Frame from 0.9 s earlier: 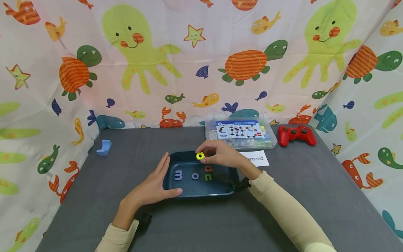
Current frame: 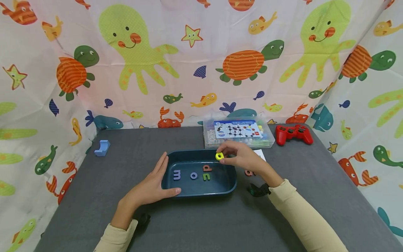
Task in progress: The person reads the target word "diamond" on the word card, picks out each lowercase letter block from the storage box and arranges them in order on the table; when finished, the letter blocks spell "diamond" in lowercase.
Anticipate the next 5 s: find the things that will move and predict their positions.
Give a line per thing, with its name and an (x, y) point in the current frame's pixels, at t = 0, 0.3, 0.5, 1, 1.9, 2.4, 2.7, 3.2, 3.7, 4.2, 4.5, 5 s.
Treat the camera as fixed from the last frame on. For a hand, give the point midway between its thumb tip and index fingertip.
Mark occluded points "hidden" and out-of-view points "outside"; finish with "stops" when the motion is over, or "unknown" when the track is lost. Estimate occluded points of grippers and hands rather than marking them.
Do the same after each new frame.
yellow letter a block: (220, 156) (227, 157) (233, 157) (242, 161) (256, 166) (258, 169) stops
right hand: (220, 157) (227, 157) (233, 158) (243, 160) (256, 165) (258, 168) stops

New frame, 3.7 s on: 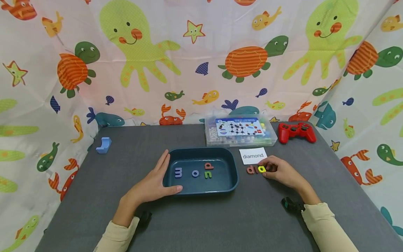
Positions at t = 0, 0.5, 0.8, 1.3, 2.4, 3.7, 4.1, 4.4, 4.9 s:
right hand: (261, 169) (262, 169) (262, 169) (262, 168) (254, 113) (186, 140) (182, 154) (180, 160) (177, 164)

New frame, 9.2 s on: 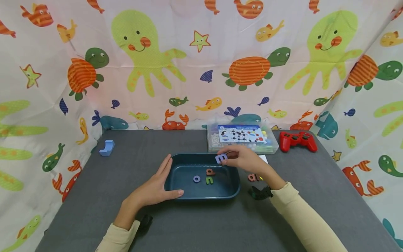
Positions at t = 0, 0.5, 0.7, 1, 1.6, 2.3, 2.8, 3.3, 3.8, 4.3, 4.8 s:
lavender-blue letter m block: (221, 158) (235, 157) (238, 157) (247, 156) (262, 156) (271, 159) (270, 166) (274, 174) stops
right hand: (221, 158) (235, 157) (239, 157) (247, 156) (262, 155) (272, 159) (272, 166) (274, 174) stops

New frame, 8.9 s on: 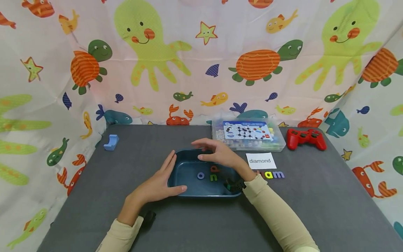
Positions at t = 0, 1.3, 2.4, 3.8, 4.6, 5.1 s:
lavender-blue letter o block: (201, 176) (200, 176) (195, 165) (232, 156) (263, 153) (273, 152)
right hand: (198, 150) (199, 175) (195, 166) (230, 155) (260, 152) (270, 152)

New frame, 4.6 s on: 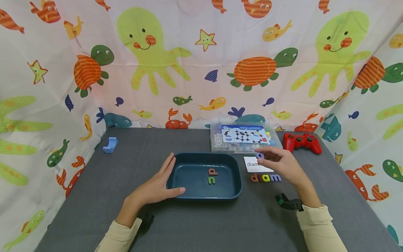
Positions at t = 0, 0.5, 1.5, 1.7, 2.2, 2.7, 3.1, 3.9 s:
lavender-blue letter o block: (260, 156) (270, 155) (276, 160) (276, 162) (276, 167) (276, 170) (277, 171) (288, 175)
right hand: (257, 155) (267, 155) (274, 160) (274, 161) (274, 167) (274, 170) (275, 170) (286, 175)

